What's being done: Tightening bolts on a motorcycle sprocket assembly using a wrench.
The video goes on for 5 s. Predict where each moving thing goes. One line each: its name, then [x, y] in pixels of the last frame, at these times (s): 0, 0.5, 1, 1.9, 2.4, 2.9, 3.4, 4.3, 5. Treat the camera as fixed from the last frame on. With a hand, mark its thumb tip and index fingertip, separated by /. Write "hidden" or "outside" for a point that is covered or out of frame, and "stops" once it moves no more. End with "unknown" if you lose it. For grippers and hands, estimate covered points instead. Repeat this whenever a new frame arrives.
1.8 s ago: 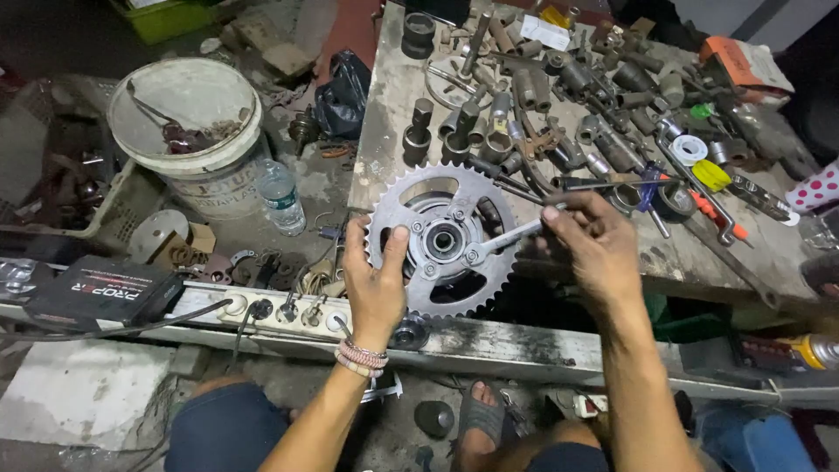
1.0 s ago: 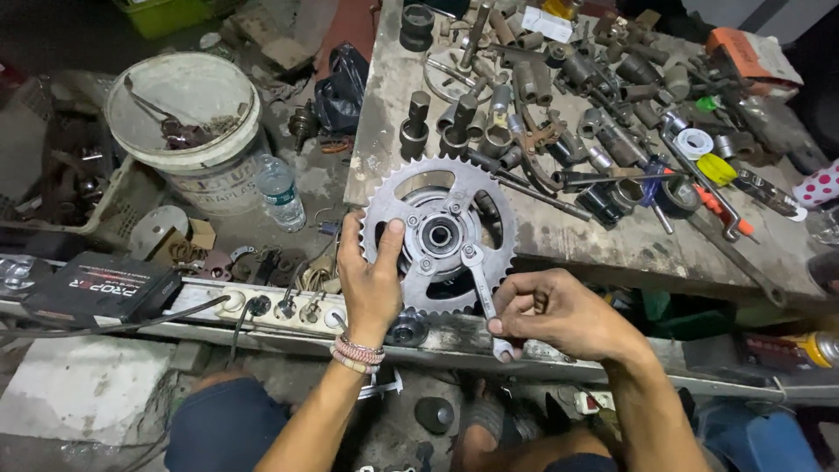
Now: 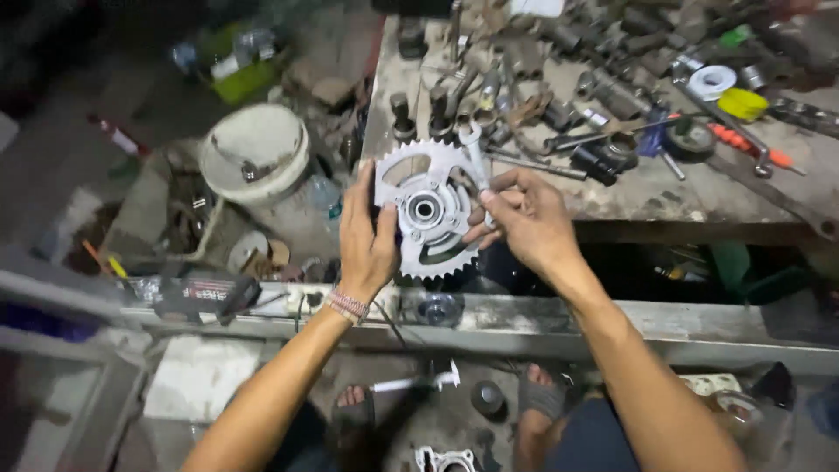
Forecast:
silver open-end wrench: [480, 170] [473, 172] [474, 188] [508, 200] [483, 193] [469, 190] [493, 235] [485, 237] [494, 186]
silver sprocket and hub assembly: [423, 208] [422, 208] [424, 226] [412, 217] stops
left hand: [391, 205]/[371, 163] [428, 293]/[375, 164] [422, 298]/[373, 180] [414, 303]/[384, 175] stops
right hand: [483, 195]/[486, 187] [480, 194]/[481, 186] [483, 210]/[482, 203] [541, 173]/[532, 183] [502, 158]/[500, 172] [477, 159]/[483, 169] [507, 239]/[512, 232] [493, 237]/[493, 254] [525, 170]/[516, 180]

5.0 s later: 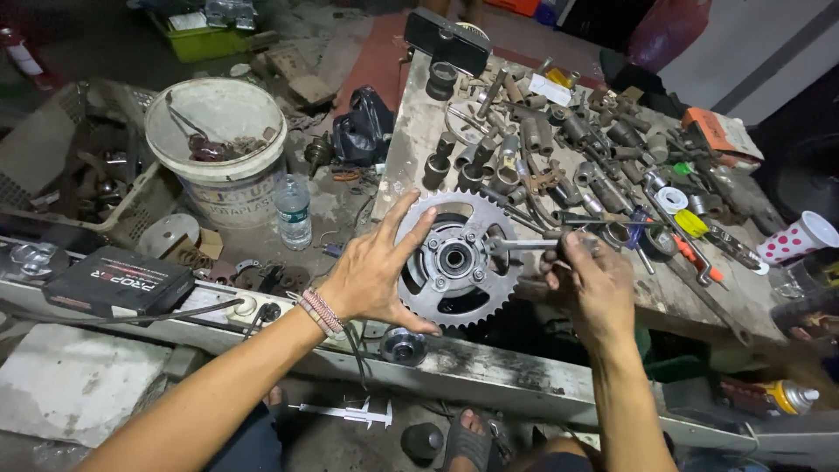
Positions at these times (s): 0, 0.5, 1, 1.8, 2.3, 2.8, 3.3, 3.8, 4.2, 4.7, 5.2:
silver open-end wrench: [537, 244] [516, 222] [513, 220] [492, 280] [525, 231] [537, 224] [513, 210] [503, 198] [492, 200] [513, 254] [500, 278]
right hand: [573, 238]/[559, 244] [545, 204]/[537, 210] [538, 198]/[533, 204] [501, 307]/[498, 268] [567, 232]/[562, 226] [596, 205]/[553, 213] [542, 189]/[533, 193] [532, 162]/[522, 163] [503, 166]/[507, 152] [531, 272]/[531, 246] [511, 312]/[507, 284]

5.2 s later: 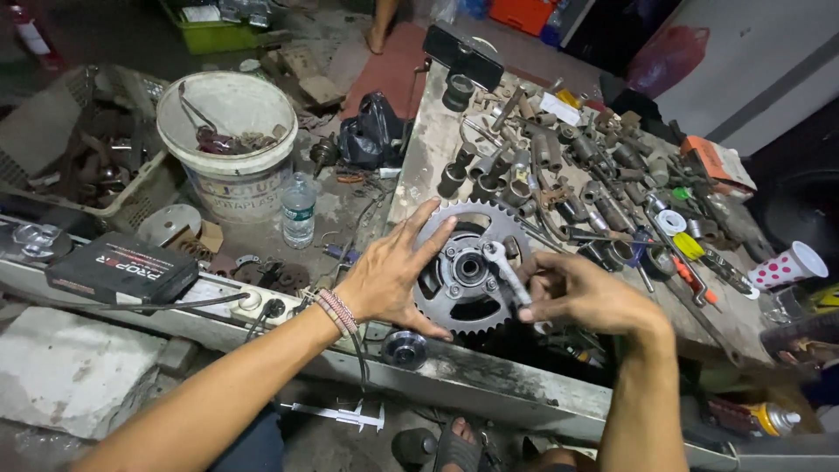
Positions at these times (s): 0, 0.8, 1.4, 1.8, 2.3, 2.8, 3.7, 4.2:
silver open-end wrench: [515, 287] [529, 245] [494, 294] [529, 267] [535, 248] [530, 235] [528, 218] [527, 229]
right hand: [525, 321]/[521, 293] [545, 245]/[540, 242] [508, 304]/[517, 321] [537, 286]/[529, 295] [555, 244]/[552, 251] [550, 225]/[561, 208] [542, 201]/[575, 177] [560, 209]/[580, 196]

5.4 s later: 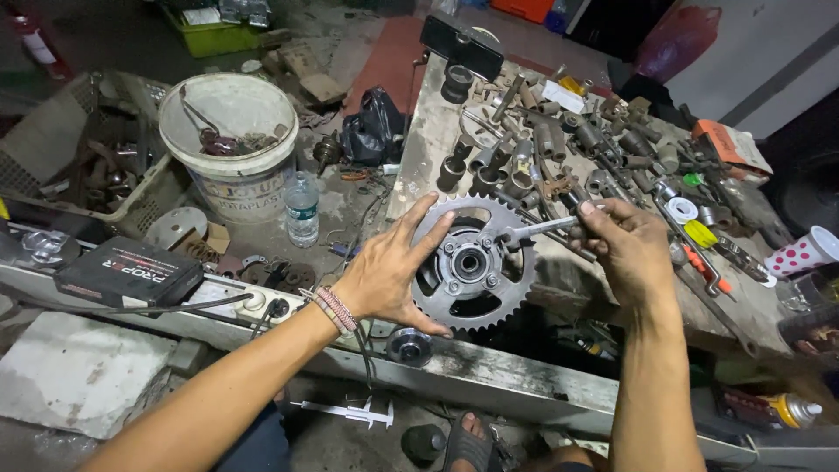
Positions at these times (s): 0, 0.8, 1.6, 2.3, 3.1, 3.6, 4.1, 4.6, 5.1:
silver open-end wrench: [548, 226] [536, 226] [499, 290] [555, 232] [522, 215] [528, 269] [516, 280] [545, 269] [547, 227]
right hand: [586, 206]/[585, 212] [569, 205]/[571, 211] [502, 319]/[506, 318] [581, 207]/[579, 225] [545, 194]/[560, 184] [565, 285]/[564, 293] [545, 313]/[545, 314] [565, 296]/[569, 293] [586, 212]/[585, 199]

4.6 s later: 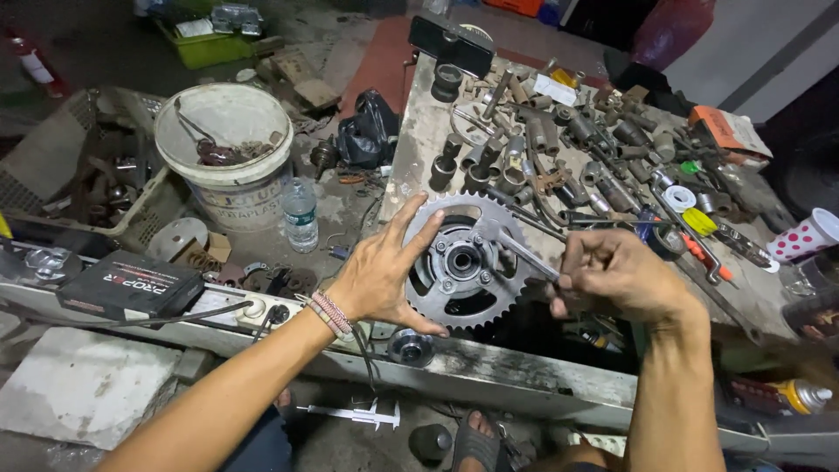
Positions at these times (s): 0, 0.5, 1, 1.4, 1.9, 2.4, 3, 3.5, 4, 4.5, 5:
silver open-end wrench: [537, 264] [540, 221] [541, 194] [514, 201] [502, 188] [511, 206] [518, 261] [524, 260] [537, 203] [509, 197] [493, 189]
right hand: [559, 289]/[563, 287] [577, 204]/[576, 191] [591, 163]/[572, 164] [553, 166]/[537, 171] [521, 155]/[511, 149] [546, 172]/[542, 175] [551, 274]/[542, 285] [554, 282]/[545, 286] [571, 183]/[563, 191] [529, 171]/[523, 182] [506, 173]/[513, 163]

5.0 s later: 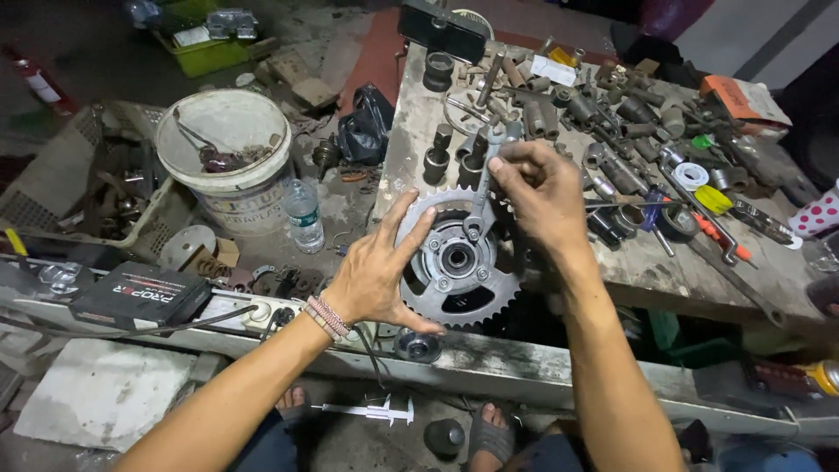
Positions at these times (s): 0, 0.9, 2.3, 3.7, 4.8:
silver open-end wrench: [486, 181] [521, 249] [509, 210] [519, 196] [513, 233]
right hand: [499, 164]/[506, 152] [548, 266]/[542, 259] [513, 203]/[526, 211] [534, 174]/[542, 185] [529, 238]/[543, 231]

